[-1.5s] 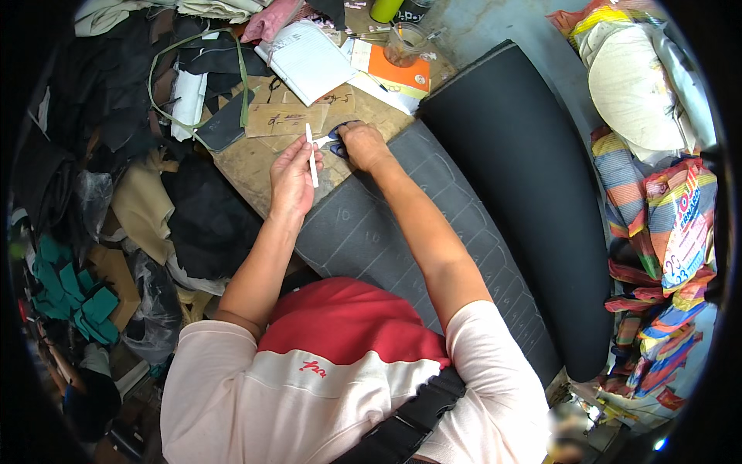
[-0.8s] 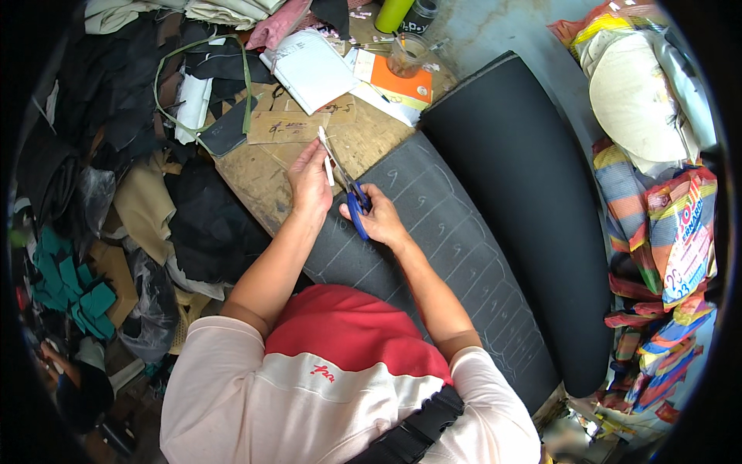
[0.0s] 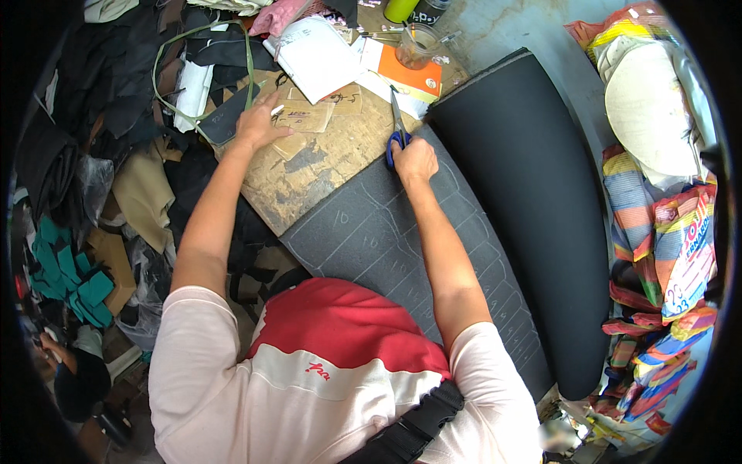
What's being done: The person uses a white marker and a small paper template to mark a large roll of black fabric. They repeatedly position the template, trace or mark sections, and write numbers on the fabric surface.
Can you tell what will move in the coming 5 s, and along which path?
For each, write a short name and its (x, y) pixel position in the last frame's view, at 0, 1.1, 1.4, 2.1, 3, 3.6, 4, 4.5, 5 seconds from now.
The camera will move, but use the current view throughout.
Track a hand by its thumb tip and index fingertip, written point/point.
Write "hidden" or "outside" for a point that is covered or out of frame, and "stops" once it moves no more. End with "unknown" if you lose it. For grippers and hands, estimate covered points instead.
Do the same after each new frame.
white marking pencil: (276, 111) (278, 62) (306, 92) hidden (295, 11) (446, 239) (519, 352) (544, 381) (535, 383)
white notebook: (314, 59) (318, 59) (332, 57) (220, 83) stops
brown paper template marked 7-8: hidden hidden hidden (314, 82) (337, 19) (504, 292) (465, 324) stops
brown paper template with scribbles: (296, 117) (279, 148) stops
left hand: (286, 124)/(278, 92) (300, 69)/(293, 77) (313, 59)/(314, 63) (202, 91)/(177, 86) (325, 10)/(323, 7) (467, 206)/(466, 219) (529, 345)/(534, 342) (546, 378)/(549, 373) (539, 378)/(539, 374)
right hand: (394, 143)/(408, 147) (321, 145)/(335, 121) unknown

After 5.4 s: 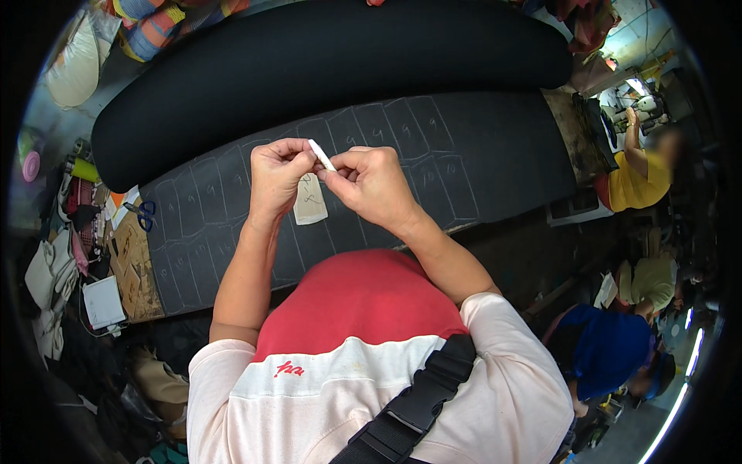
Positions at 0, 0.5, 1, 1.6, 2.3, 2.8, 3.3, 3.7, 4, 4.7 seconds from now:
white marking pencil: (325, 159) (326, 176) (347, 164) (338, 166) (333, 161) (335, 154) (350, 170) (351, 172) (353, 172) (384, 131)
thin white paper strip: hidden hidden (314, 154) (307, 161) hidden hidden (332, 156) (333, 166) (334, 172) (316, 165)
left hand: (313, 151)/(316, 145) (308, 156)/(315, 150) (307, 152)/(310, 156) (296, 149)/(304, 142) (316, 149)/(324, 146) (321, 151)/(325, 151) (323, 156)/(327, 162) (321, 170)/(323, 175) (322, 179)/(322, 182) (256, 197)/(258, 201)
right hand: (324, 171)/(327, 165) (317, 177)/(316, 174) (333, 149)/(328, 134) (331, 156)/(324, 139) (335, 159)/(331, 147) (337, 155)/(337, 141) (335, 151)/(329, 147) (339, 159)/(337, 154) (343, 161)/(342, 159) (378, 129)/(376, 130)

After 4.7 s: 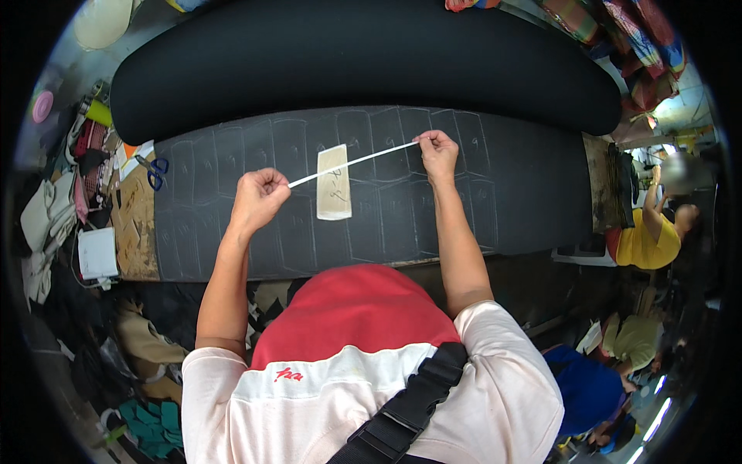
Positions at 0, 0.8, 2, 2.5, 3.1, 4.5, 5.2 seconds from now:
white marking pencil: (427, 140) (401, 145) (310, 178) (310, 167) (221, 152) (393, 203) (528, 227)
brown paper template marked 7-8: (334, 182) (334, 182) (334, 182) (334, 182) (334, 182) (370, 187) (508, 214)
left hand: (283, 185)/(284, 189) (104, 180)/(98, 190) (278, 143)/(291, 135) (279, 156)/(288, 149) (201, 153)/(208, 148) (164, 170)/(147, 162) (477, 216)/(478, 203)
right hand: (421, 137)/(419, 137) (401, 157)/(407, 156) (325, 185)/(302, 180) (316, 167)/(302, 188) (224, 150)/(216, 164) (379, 204)/(389, 205) (518, 229)/(521, 228)

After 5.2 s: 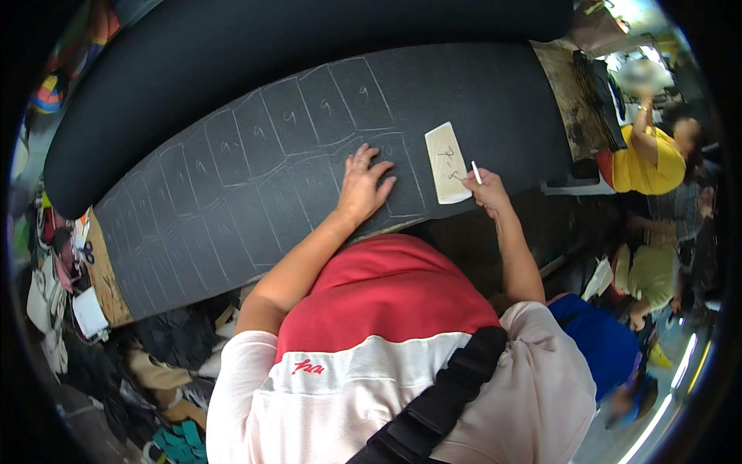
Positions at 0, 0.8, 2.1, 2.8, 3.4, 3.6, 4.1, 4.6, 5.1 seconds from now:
white marking pencil: (477, 174) (465, 119) (488, 181) (454, 27) (448, 182) (444, 197) (471, 173) (443, 105) (381, 53)
brown paper template marked 7-8: (448, 164) (427, 171) (428, 172) (427, 164) (427, 164) (428, 162) (430, 162) (392, 87) (393, 87)
left hand: (390, 180)/(387, 164) (426, 199)/(418, 157) (429, 201)/(417, 159) (428, 195)/(416, 153) (428, 192)/(418, 150) (429, 189)/(419, 148) (432, 189)/(421, 147) (395, 108)/(381, 73) (396, 108)/(380, 74)
right hand: (463, 179)/(467, 177) (466, 122)/(450, 119) (474, 173)/(470, 171) outside/(432, 18) (439, 180)/(437, 179) (438, 202)/(436, 195) (463, 176)/(465, 175) (431, 105)/(430, 101) (373, 55)/(376, 54)

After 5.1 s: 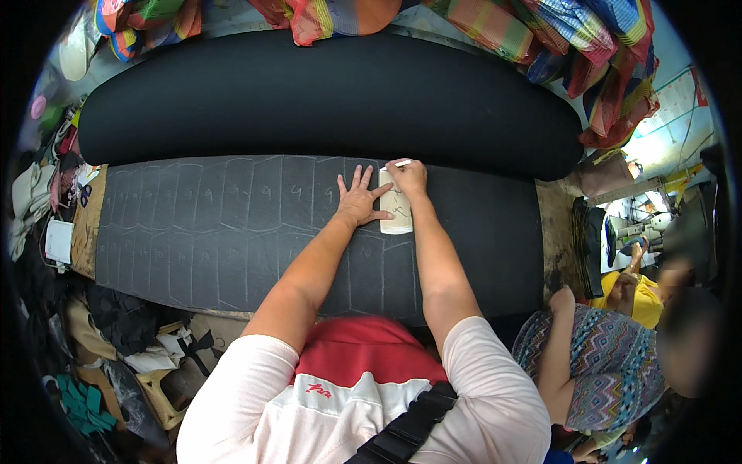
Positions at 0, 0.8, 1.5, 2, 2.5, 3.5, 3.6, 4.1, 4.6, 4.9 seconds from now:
white marking pencil: (398, 165) (406, 229) (400, 229) (432, 227) (421, 233) (399, 244) (407, 244) (420, 252) stops
brown paper template marked 7-8: (395, 201) (395, 200) (394, 200) (394, 201) (394, 202) (372, 234) (383, 234) (394, 234) stops
right hand: (390, 165)/(394, 164) (403, 232)/(405, 228) (389, 231)/(392, 226) (425, 225)/(427, 222) unknown

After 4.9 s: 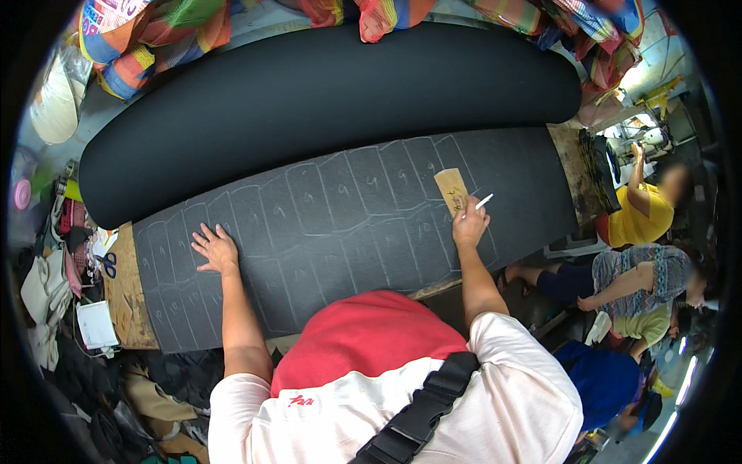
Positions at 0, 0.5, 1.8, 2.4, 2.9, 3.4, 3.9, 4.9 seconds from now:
white marking pencil: (479, 205) (513, 201) (504, 221) (506, 214) (505, 218) (522, 200) (482, 199) (505, 259)
brown paper template marked 7-8: (454, 196) (483, 201) (493, 226) (496, 225) (494, 226) (488, 229) stops
left hand: (219, 227)/(202, 224) (426, 226)/(421, 209) (269, 234)/(238, 229) (231, 257)/(207, 258) (343, 246)/(325, 230) (486, 247)/(477, 218) stops
right hand: (463, 210)/(468, 197) (494, 207)/(497, 194) (483, 222)/(494, 210) (487, 220)/(497, 208) (483, 220)/(494, 209) (522, 194)/(510, 195) (481, 200)/(477, 198) (505, 261)/(503, 258)

